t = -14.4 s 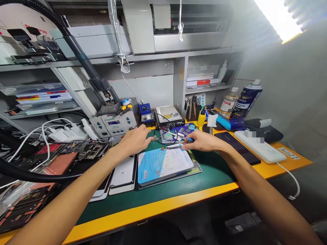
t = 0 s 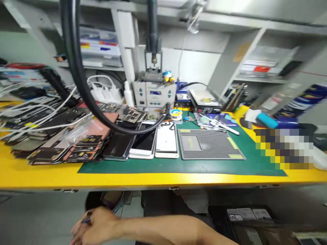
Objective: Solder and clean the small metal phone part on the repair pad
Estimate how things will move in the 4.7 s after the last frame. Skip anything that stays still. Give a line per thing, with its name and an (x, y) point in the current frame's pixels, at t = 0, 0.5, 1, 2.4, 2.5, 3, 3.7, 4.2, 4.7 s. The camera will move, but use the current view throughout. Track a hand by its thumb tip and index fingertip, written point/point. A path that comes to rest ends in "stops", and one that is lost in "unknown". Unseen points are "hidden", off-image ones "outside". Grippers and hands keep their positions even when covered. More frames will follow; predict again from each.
blue and white flat box: hidden hidden (198, 169) (212, 140) (214, 140) (218, 139) stops
blue-handled double-ended brush: hidden hidden (259, 146) (256, 103) (257, 103) (260, 106) (257, 108) (252, 119) (255, 121)
small flat metal piece with blue end: hidden hidden hidden (190, 118) (190, 118) (190, 118) (191, 113) (224, 119) (220, 124)

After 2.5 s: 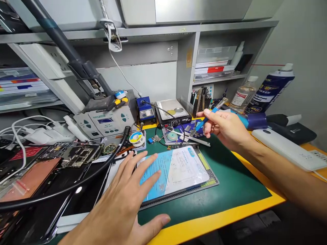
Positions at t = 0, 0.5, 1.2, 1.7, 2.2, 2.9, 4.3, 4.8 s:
blue-handled double-ended brush: (211, 115) (216, 117) (214, 119) (208, 138) (213, 139) (212, 139) (228, 188) (233, 166)
small flat metal piece with blue end: (156, 139) (156, 139) (152, 135) (172, 149) (174, 152) (167, 159) (167, 160) (162, 154)
small shiny metal phone part: hidden hidden hidden (184, 145) (187, 147) (187, 148) (185, 162) (191, 146)
left hand: (159, 211)/(162, 176) (153, 140)/(153, 146) (150, 138)/(146, 138) (164, 154)/(169, 145) (174, 156)/(168, 158) (170, 164)/(160, 171) (163, 159)/(158, 155) (153, 151)/(155, 151)
right hand: (203, 111)/(203, 126) (215, 105)/(205, 118) (214, 108)/(206, 121) (193, 143)/(199, 149) (194, 143)/(203, 149) (193, 143)/(207, 148) (206, 176)/(194, 171) (202, 156)/(196, 152)

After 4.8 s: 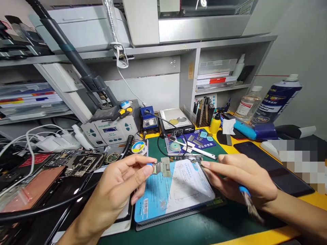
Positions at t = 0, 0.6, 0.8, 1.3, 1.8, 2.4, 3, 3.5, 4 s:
blue-handled double-ended brush: (239, 185) (207, 160) (207, 158) (221, 153) (199, 152) (203, 157) (193, 166) (187, 174) (187, 177)
small flat metal piece with blue end: (162, 167) (161, 168) (161, 168) (159, 167) (164, 171) (168, 178) (165, 180) (161, 189) (160, 188)
small shiny metal phone part: (193, 160) (185, 172) stops
left hand: (153, 165)/(155, 163) (151, 164)/(155, 159) (152, 162)/(153, 156) (150, 163)/(150, 157) (156, 164)/(154, 158) (163, 173)/(167, 170) (161, 176)/(164, 176) (161, 181)/(163, 184) (159, 180)/(160, 183)
right hand: (205, 171)/(198, 167) (189, 167)/(191, 172) (189, 164)/(191, 168) (221, 127)/(208, 150) (194, 146)/(195, 160) (197, 151)/(200, 162) (186, 164)/(192, 173) (176, 175)/(184, 189) (176, 177)/(182, 188)

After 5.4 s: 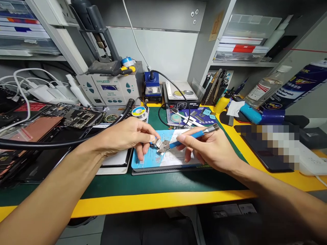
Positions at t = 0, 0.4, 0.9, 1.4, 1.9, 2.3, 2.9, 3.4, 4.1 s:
blue-handled double-ended brush: (188, 138) (192, 134) (205, 124) (204, 127) (202, 126) (205, 126) (211, 132) (188, 132) (188, 133)
small flat metal piece with blue end: (160, 145) (160, 145) (164, 137) (166, 134) (167, 129) (167, 130) (159, 146) stops
left hand: (159, 140)/(158, 145) (159, 140)/(159, 144) (162, 132)/(161, 132) (163, 129)/(162, 131) (162, 125)/(161, 127) (163, 125)/(161, 127) (140, 157)/(155, 151) (139, 157)/(153, 153) (139, 159)/(154, 155)
right hand: (178, 135)/(180, 142) (180, 134)/(183, 140) (200, 118)/(201, 131) (200, 120)/(201, 129) (199, 121)/(196, 130) (201, 122)/(197, 129) (200, 130)/(200, 137) (179, 128)/(182, 141) (176, 132)/(184, 141)

